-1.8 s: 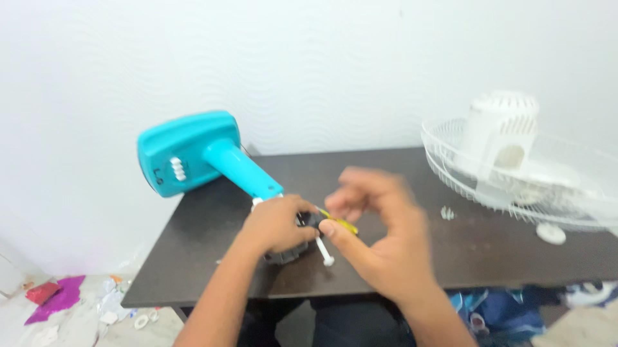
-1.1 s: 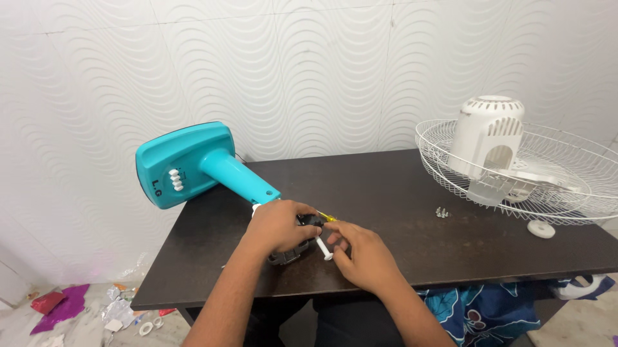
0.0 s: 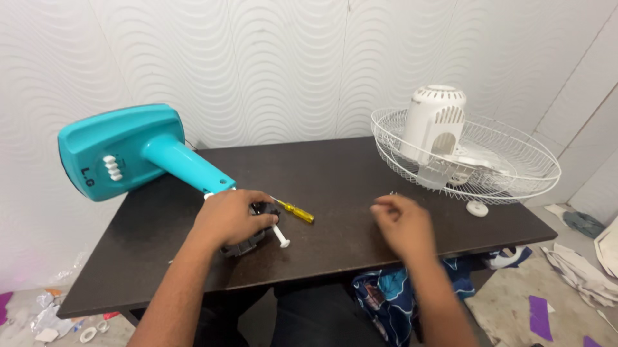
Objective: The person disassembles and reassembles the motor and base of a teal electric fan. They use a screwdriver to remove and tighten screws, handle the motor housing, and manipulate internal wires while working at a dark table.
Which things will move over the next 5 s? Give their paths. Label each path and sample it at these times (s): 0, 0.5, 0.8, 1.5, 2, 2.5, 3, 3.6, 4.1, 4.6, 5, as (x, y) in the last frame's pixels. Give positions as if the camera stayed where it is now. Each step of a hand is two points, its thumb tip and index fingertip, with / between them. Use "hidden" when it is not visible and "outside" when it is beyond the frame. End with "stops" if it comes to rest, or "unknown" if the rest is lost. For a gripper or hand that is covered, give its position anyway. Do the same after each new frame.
right hand: (376, 209)/(380, 200) (408, 197)/(408, 187) (404, 197)/(405, 191) (402, 199)/(404, 192) (401, 199)/(403, 193) (402, 198)/(404, 192) (402, 196)/(404, 191) (402, 197)/(405, 192) (403, 196)/(407, 194) (414, 189)/(413, 195) (411, 192)/(415, 194)

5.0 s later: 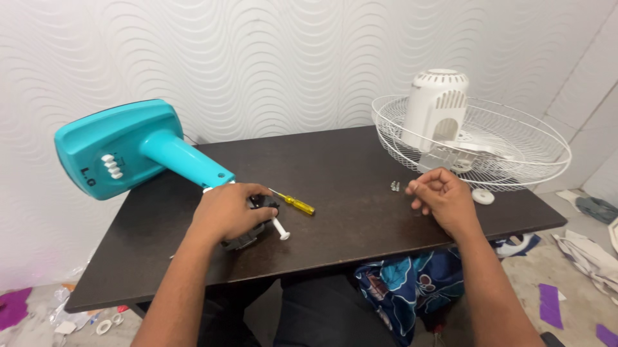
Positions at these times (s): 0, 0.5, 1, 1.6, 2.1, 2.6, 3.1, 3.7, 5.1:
left hand: (274, 214)/(267, 195) (267, 214)/(267, 194) (260, 214)/(263, 195) (259, 213)/(262, 193) (264, 212)/(265, 195) (264, 212)/(265, 196) (264, 213)/(265, 194) (265, 214)/(261, 191) (265, 220)/(264, 197)
right hand: (414, 183)/(418, 184) (384, 209)/(379, 202) (274, 202)/(272, 197) (276, 210)/(275, 206) (278, 207)/(281, 203) (275, 207)/(280, 202) (273, 214)/(279, 206) (270, 215)/(272, 201) (269, 218)/(274, 206)

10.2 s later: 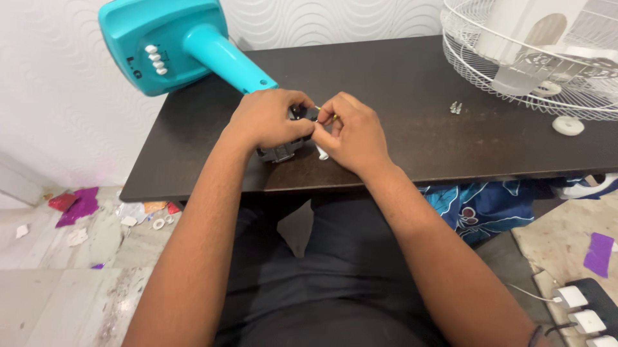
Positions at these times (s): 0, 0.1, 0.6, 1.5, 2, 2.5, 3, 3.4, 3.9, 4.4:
right hand: (315, 126)/(327, 122) (314, 123)/(326, 119) (315, 126)/(325, 124) (325, 131)/(331, 127) (464, 117)/(466, 112) (464, 118)/(469, 112) (464, 118)/(465, 107) (463, 117)/(462, 108) (464, 117)/(465, 113) (463, 117)/(465, 113)

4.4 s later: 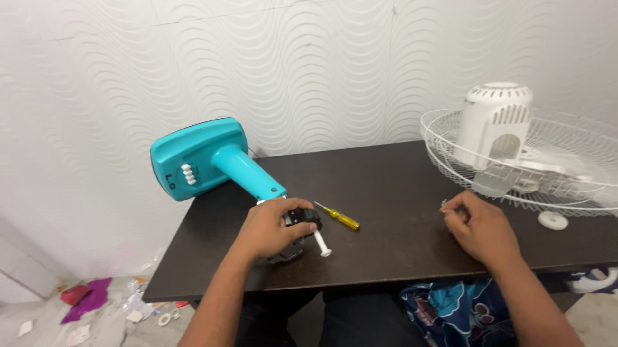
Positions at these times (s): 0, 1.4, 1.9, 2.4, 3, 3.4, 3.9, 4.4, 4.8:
fan motor with black gearbox and white knob: (293, 237) (257, 216) (256, 220) (260, 217) (256, 218) (251, 231) (272, 240) (281, 235) (281, 235)
teal fan base: (210, 161) (222, 153) (217, 161) (217, 161) (217, 161) (223, 155) stops
left hand: (312, 229)/(310, 209) (243, 200)/(245, 178) (244, 203)/(246, 179) (251, 201)/(253, 180) (246, 202)/(249, 182) (219, 223)/(226, 201) (247, 246)/(243, 230) (255, 260)/(258, 226) (266, 262)/(257, 221)
right hand: (448, 213)/(450, 209) (295, 227)/(292, 217) (272, 212)/(271, 208) (277, 207)/(281, 204) (268, 212)/(282, 211) (247, 266)/(272, 205) (278, 268)/(282, 207) (359, 201)/(342, 186) (358, 207)/(365, 206)

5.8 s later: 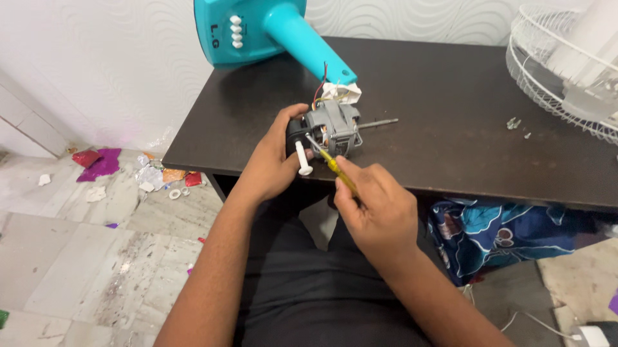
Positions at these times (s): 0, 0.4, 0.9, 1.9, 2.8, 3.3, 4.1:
fan motor with black gearbox and white knob: (327, 130) (332, 128) (342, 126) (339, 134) (343, 133) (348, 134) (355, 131)
teal fan base: (260, 25) (260, 25) (244, 19) (247, 26) (245, 27) (244, 26) (232, 36)
yellow screwdriver: (334, 166) (352, 167) (376, 124) (366, 150) (376, 131) (376, 142) (382, 141)
left hand: (310, 155)/(303, 107) (313, 152)/(302, 108) (328, 151)/(313, 115) (329, 160)/(305, 94) (335, 157)/(326, 109) (339, 155)/(332, 106) (350, 156)/(335, 110)
right hand: (339, 181)/(340, 156) (343, 171)/(348, 166) (358, 169)/(369, 158) (348, 177)/(362, 160) (361, 170)/(368, 154) (362, 175)/(376, 163) (379, 179)/(385, 166)

